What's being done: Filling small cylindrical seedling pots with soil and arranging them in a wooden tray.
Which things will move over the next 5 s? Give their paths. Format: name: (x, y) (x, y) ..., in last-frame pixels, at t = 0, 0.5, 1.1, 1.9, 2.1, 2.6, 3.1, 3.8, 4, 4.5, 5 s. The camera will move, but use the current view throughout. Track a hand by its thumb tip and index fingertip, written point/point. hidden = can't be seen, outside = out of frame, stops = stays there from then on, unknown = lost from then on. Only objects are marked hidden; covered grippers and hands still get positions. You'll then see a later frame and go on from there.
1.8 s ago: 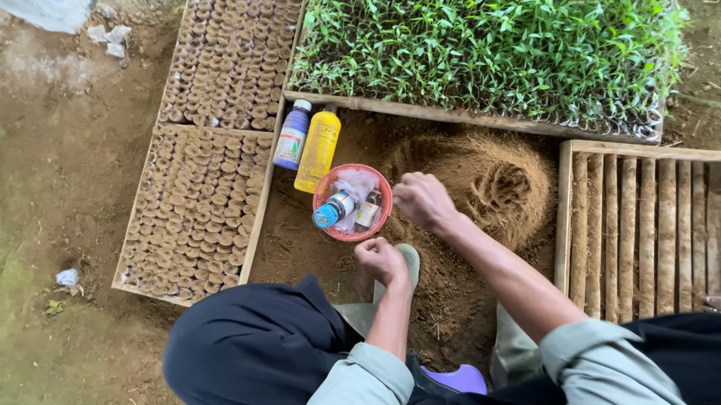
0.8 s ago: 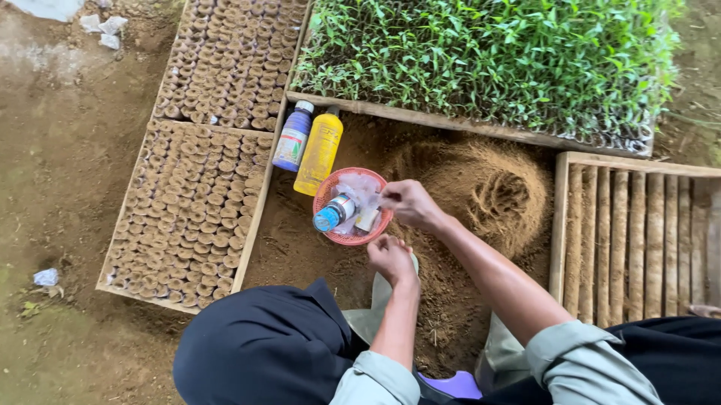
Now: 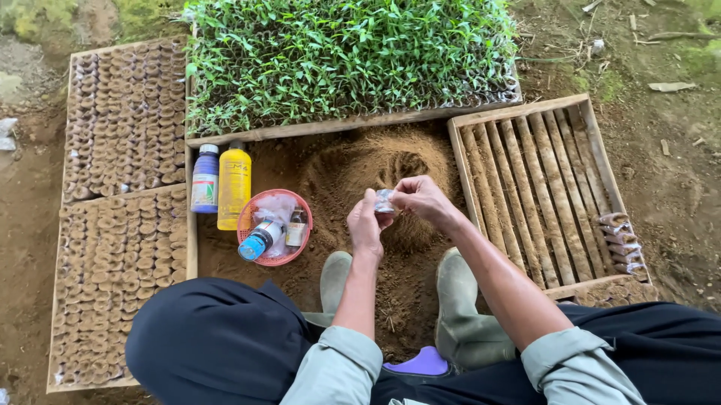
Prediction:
right hand: (392, 199)/(393, 201) (392, 193)/(396, 195) (387, 200)/(388, 199) (394, 186)/(395, 183) (396, 201)/(401, 188) (399, 200)/(398, 199) (382, 197)/(381, 191) (388, 201)/(375, 199) (385, 202)/(370, 199) (405, 214)/(417, 206) (391, 190)/(391, 190)

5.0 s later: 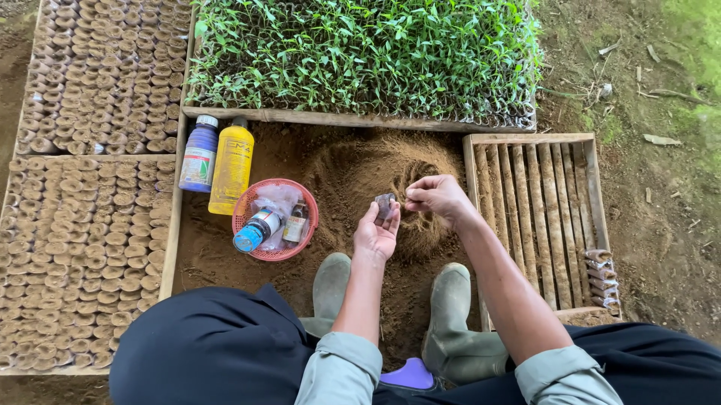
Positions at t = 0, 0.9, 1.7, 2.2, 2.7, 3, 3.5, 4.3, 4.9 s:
small clear plastic seedling pot: (384, 206) (386, 206) (398, 201) (394, 206) stops
left hand: (373, 201)/(380, 204) (376, 200)/(382, 203) (382, 201)/(383, 206) (380, 200)/(387, 201) (377, 196)/(387, 192) (375, 195)/(385, 190) (377, 194)/(384, 191) (379, 193)/(385, 191) (380, 197)/(389, 194)
right hand: (409, 193)/(408, 192) (406, 196)/(395, 192) (403, 204)/(405, 204) (409, 185)/(409, 184) (415, 217)/(414, 211) (418, 195)/(418, 191) (401, 196)/(398, 190) (407, 202)/(394, 197) (397, 205)/(400, 200)

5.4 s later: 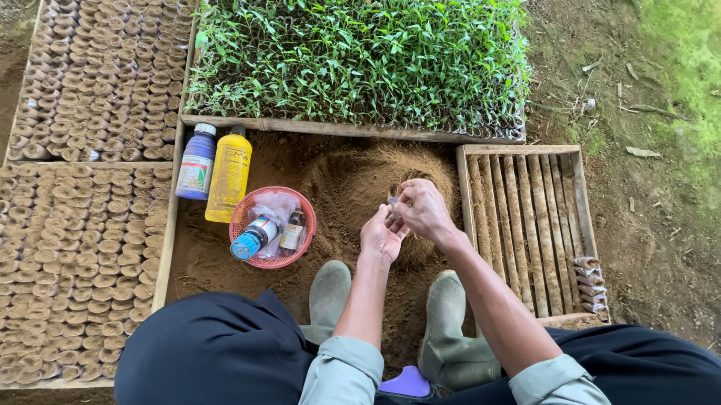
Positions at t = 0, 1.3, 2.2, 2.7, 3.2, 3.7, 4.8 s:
right hand: (396, 209)/(400, 210) (404, 198)/(403, 193) (399, 208)/(389, 206) (394, 214)/(396, 213) (394, 206)/(396, 204) (411, 221)/(411, 213) (407, 202)/(396, 199)

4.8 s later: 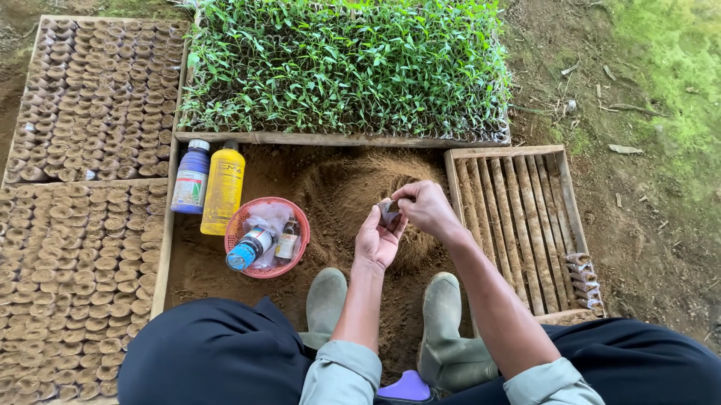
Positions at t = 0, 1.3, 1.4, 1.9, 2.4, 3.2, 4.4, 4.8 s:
right hand: (400, 205)/(389, 202) (395, 203)/(395, 201) (395, 202)/(395, 202) (400, 205)/(400, 209) (397, 205)/(396, 196) (399, 230)/(401, 215) (397, 205)/(380, 205) (406, 204)/(407, 205)

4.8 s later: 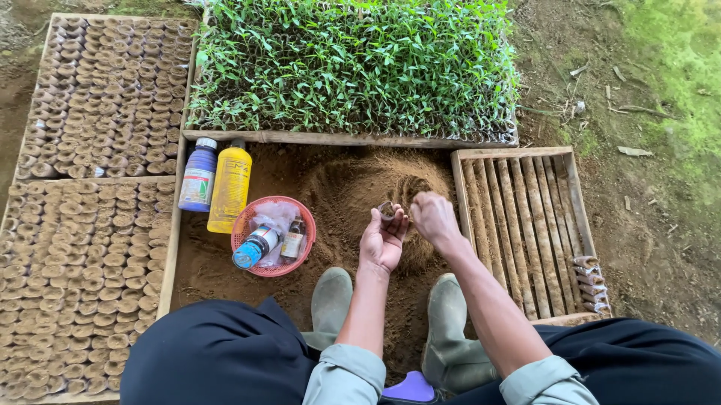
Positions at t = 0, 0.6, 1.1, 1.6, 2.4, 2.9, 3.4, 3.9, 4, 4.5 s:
small clear plastic seedling pot: (388, 213) (387, 212) (391, 212) (386, 213) (388, 215) (382, 218) (382, 217) (390, 216) (394, 220) (444, 224)
left hand: (372, 209)/(386, 208) (373, 208)/(385, 206) (374, 209)/(386, 208) (370, 208)/(386, 206) (372, 208)/(390, 208) (366, 213)/(384, 213) (365, 211)/(384, 211) (374, 211)/(389, 215) (377, 212)/(390, 215) (420, 211)/(433, 222)
right hand: (413, 206)/(415, 208) (412, 208)/(411, 204) (397, 198)/(393, 194) (403, 191)/(404, 187) (407, 204)/(407, 199) (412, 216)/(417, 220) (405, 204)/(405, 200) (392, 208)/(394, 203) (393, 211)/(396, 205) (440, 212)/(439, 210)

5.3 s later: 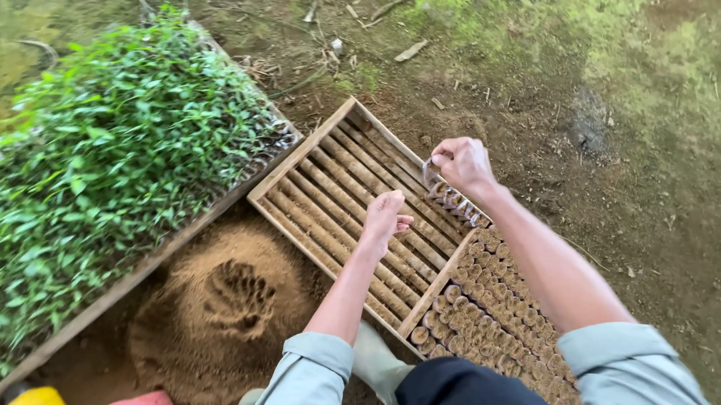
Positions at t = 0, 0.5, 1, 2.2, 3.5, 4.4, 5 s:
small clear plastic seedling pot: (431, 171) (429, 175) (428, 173) (414, 177) hidden hidden hidden
left hand: (399, 197)/(400, 195) (423, 193)/(419, 178) (427, 194)/(424, 177) (309, 258)/(309, 247) outside (70, 403)/(88, 398) outside
right hand: (434, 163)/(430, 159) (433, 176)/(431, 174) (434, 174)/(434, 173) (345, 218)/(343, 195) (192, 328)/(198, 315) (213, 329)/(221, 327) (214, 332)/(222, 329)

